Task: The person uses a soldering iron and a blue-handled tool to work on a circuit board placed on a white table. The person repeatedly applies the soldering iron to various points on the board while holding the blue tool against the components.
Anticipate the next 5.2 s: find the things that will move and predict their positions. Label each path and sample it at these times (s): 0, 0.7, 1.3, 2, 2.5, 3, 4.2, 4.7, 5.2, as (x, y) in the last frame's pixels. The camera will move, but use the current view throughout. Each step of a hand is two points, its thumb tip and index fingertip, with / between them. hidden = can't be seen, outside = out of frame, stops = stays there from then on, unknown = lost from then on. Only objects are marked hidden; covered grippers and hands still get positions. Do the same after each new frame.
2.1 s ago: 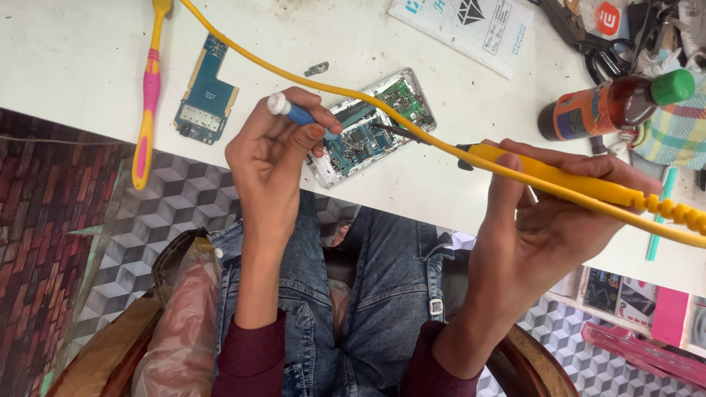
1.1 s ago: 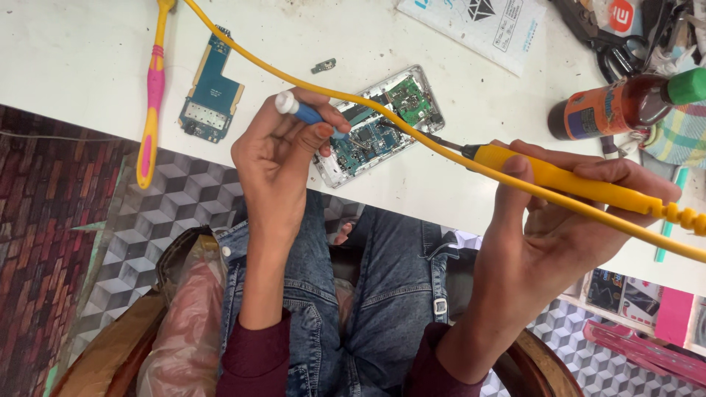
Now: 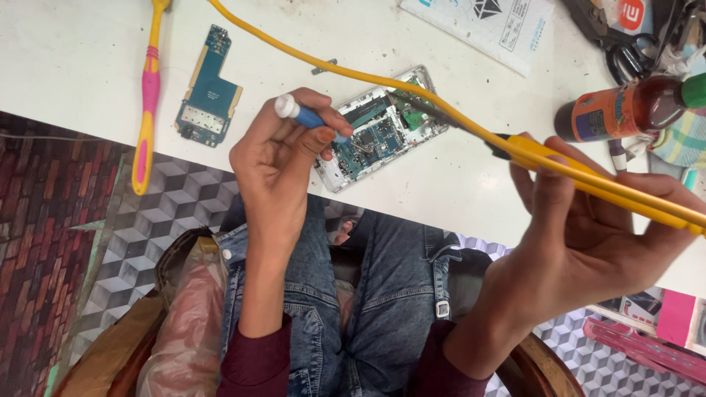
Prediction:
yellow soldering iron: (565, 168) (549, 77) (568, 134) (577, 139) (584, 140) hidden (611, 165) (611, 174) (584, 173)
blue screwdriver with white cap: (311, 119) (315, 117) (318, 118) (319, 119) (319, 119) (320, 121) (323, 102) (317, 102) (317, 110)
left hand: (330, 124)/(327, 103) (324, 119)/(330, 102) (325, 118)/(331, 109) (329, 122)/(333, 110) (329, 121)/(333, 111) (328, 122)/(332, 107) (332, 105)/(338, 90) (333, 108)/(332, 91) (332, 114)/(332, 96)
right hand: (571, 167)/(625, 179) (529, 78)/(585, 75) (542, 142)/(616, 126) (567, 127)/(651, 125) (578, 126)/(642, 132) outside (607, 159)/(681, 177) (597, 165)/outside (569, 159)/(690, 158)

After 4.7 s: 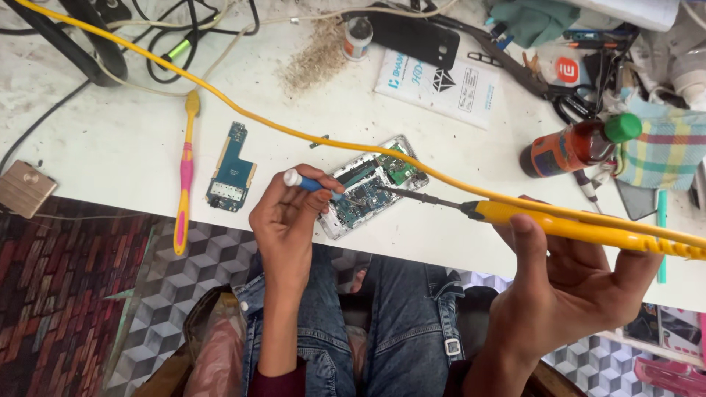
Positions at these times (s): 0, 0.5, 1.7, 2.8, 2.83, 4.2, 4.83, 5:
yellow soldering iron: (541, 221) (525, 221) (504, 221) (496, 227) (495, 227) (495, 231) (500, 225) (502, 226)
right hand: (528, 214)/(616, 215) (510, 211)/(600, 202) (488, 211)/(530, 209) (471, 220)/(533, 214) (470, 221)/(534, 214) (471, 222)/(526, 218) (478, 213)/(529, 205) (478, 215)/(530, 208)

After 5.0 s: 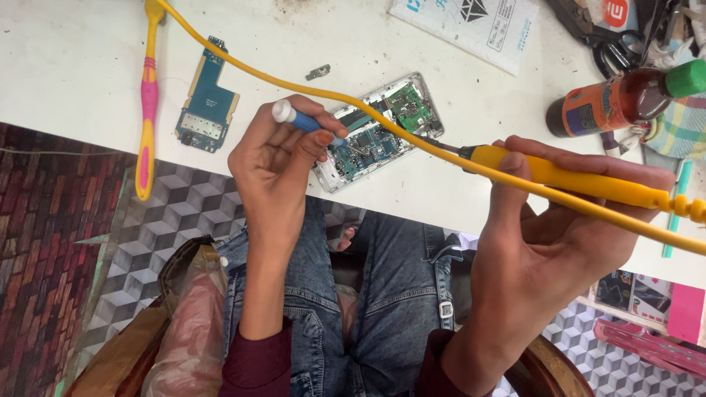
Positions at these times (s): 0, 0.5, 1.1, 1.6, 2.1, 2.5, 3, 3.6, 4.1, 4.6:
yellow soldering iron: (539, 171) (539, 170) (542, 178) (536, 178) (531, 177) (538, 178) (526, 183) (526, 183) (524, 186) (539, 186)
right hand: (510, 157)/(580, 150) (509, 160)/(569, 161) (535, 163)/(588, 168) (526, 172)/(579, 173) (508, 165)/(560, 177) (514, 160)/(564, 176) (505, 175)/(549, 186) (505, 173)/(544, 185) (503, 171)/(545, 186) (531, 173)/(574, 181)

